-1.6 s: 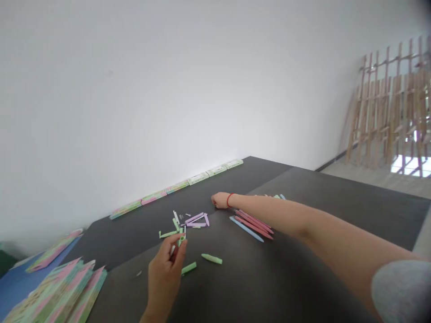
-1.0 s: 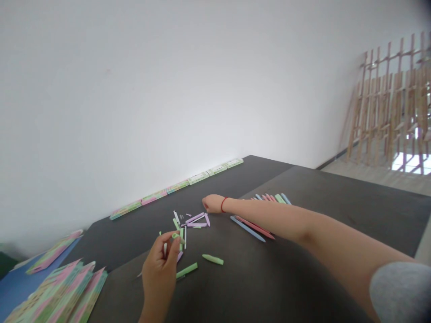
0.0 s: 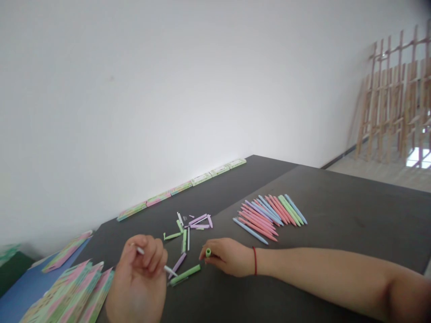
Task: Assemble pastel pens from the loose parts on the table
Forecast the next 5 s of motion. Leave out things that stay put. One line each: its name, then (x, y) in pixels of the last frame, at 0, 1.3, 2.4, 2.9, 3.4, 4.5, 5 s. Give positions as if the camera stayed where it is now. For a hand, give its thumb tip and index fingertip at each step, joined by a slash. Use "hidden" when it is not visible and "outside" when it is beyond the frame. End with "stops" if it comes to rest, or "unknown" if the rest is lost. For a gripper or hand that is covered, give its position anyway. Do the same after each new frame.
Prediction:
green pen front section: (208, 253) (204, 281) (201, 257) (198, 255) hidden (186, 271) (186, 271)
white pen refill: (157, 263) hidden (205, 265) hidden hidden hidden hidden
left hand: (145, 241)/(150, 252) (172, 305)/outside (201, 258)/(207, 249) (202, 258)/(202, 249) unknown
right hand: (207, 262)/(201, 263) (204, 288)/(199, 286) (214, 259)/(202, 236) (206, 251)/(204, 250) (210, 259)/(204, 254) (208, 267)/(201, 260) (206, 262)/(200, 258)

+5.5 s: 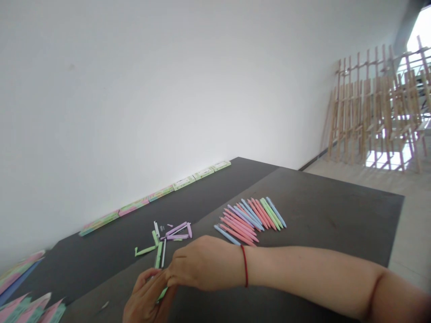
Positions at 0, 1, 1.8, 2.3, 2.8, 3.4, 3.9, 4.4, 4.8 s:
green pen front section: (162, 294) (190, 300) (187, 287) (207, 269) hidden hidden (197, 263) (190, 260) (188, 251)
white pen refill: hidden (186, 267) (182, 253) (185, 254) (181, 273) hidden hidden hidden hidden
green pen barrel: hidden (141, 310) (156, 299) (163, 294) (165, 280) (178, 283) (177, 277) (173, 273) (171, 263)
left hand: (176, 283)/(177, 281) (192, 273)/(199, 275) (189, 266)/(190, 272) (163, 298)/(167, 291) (168, 282)/(170, 284) (189, 279)/(192, 276) (182, 276)/(185, 276) (177, 272)/(179, 271) (172, 262)/(172, 260)
right hand: (172, 288)/(175, 285) (180, 259)/(185, 269) (181, 263)/(185, 273) (187, 259)/(190, 268) (184, 277)/(191, 275) (182, 277)/(176, 254) (193, 278)/(188, 265) (189, 264)/(194, 266) (183, 255)/(185, 252)

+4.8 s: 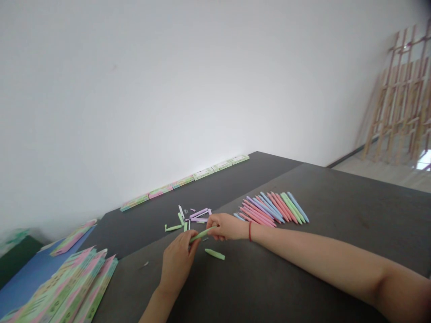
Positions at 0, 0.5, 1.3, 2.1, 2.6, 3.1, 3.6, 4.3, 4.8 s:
green pen front section: (210, 231) (201, 222) (205, 222) (204, 222) (202, 222) (203, 223) (202, 225) (204, 227) (199, 220)
green pen barrel: (197, 237) (190, 229) (192, 226) (192, 227) (191, 227) (191, 227) (191, 228) (194, 229) (182, 217)
left hand: (197, 237)/(197, 236) (190, 230)/(191, 229) (190, 229)/(193, 228) (191, 229)/(193, 228) (191, 229)/(192, 229) (191, 229)/(192, 230) (192, 230)/(192, 230) (193, 231)/(194, 232) (159, 226)/(161, 222)

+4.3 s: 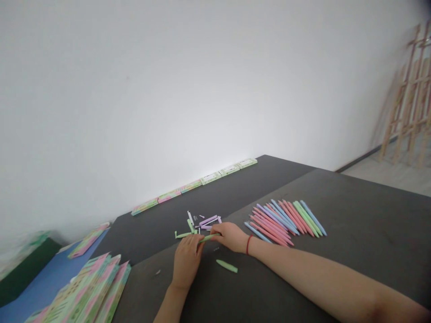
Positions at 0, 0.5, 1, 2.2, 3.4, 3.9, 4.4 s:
green pen front section: (215, 236) (209, 229) (221, 239) (194, 250) (250, 232) hidden hidden
green pen barrel: (205, 239) (193, 226) (205, 240) (164, 241) (239, 226) hidden hidden
left hand: (204, 241)/(205, 241) (171, 235)/(173, 231) (182, 236)/(186, 244) (154, 230)/(159, 243) (163, 231)/(161, 227) unknown
right hand: (211, 240)/(212, 240) (214, 230)/(213, 238) (227, 237)/(228, 243) (226, 246)/(219, 249) (256, 235)/(253, 232) (211, 218)/(211, 217) (207, 220)/(208, 215)

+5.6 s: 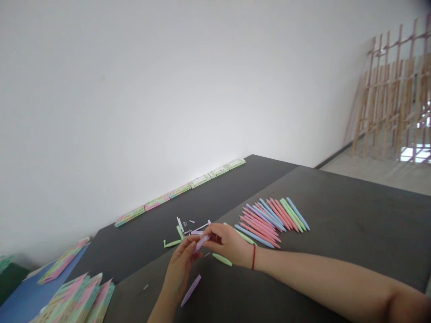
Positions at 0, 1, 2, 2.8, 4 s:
purple pen barrel: (202, 242) hidden (196, 287) stops
small green pen plunger: hidden hidden hidden (207, 246) (201, 233)
left hand: (197, 242)/(199, 241) (199, 266)/(202, 261) (204, 263)/(202, 274) (189, 256)/(191, 256) (185, 248)/(190, 244)
right hand: (204, 246)/(203, 243) (210, 273)/(208, 262) (203, 239)/(202, 234) (211, 248)/(212, 250) (204, 227)/(204, 228)

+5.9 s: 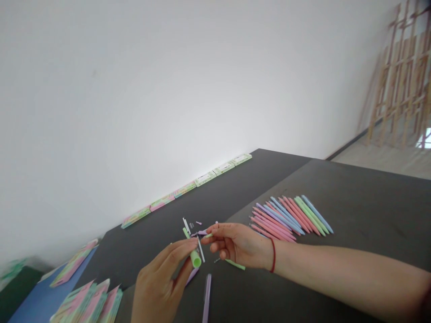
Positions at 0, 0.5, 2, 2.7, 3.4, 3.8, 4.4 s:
green pen barrel: (195, 258) (204, 242) (192, 256) (205, 266) (203, 240) (204, 241) (173, 232)
small green pen plunger: (208, 236) (220, 242) hidden hidden hidden hidden hidden
left hand: (194, 259)/(198, 247) (194, 255)/(200, 240) (187, 243)/(189, 263) (210, 245)/(212, 245) (195, 239)/(196, 241) (193, 237)/(195, 240) (166, 237)/(166, 235)
right hand: (211, 231)/(206, 232) (215, 239)/(215, 239) (211, 259)/(206, 253) (222, 238)/(215, 236) (211, 201)/(211, 199) (204, 191)/(206, 188) (195, 232)/(195, 230)

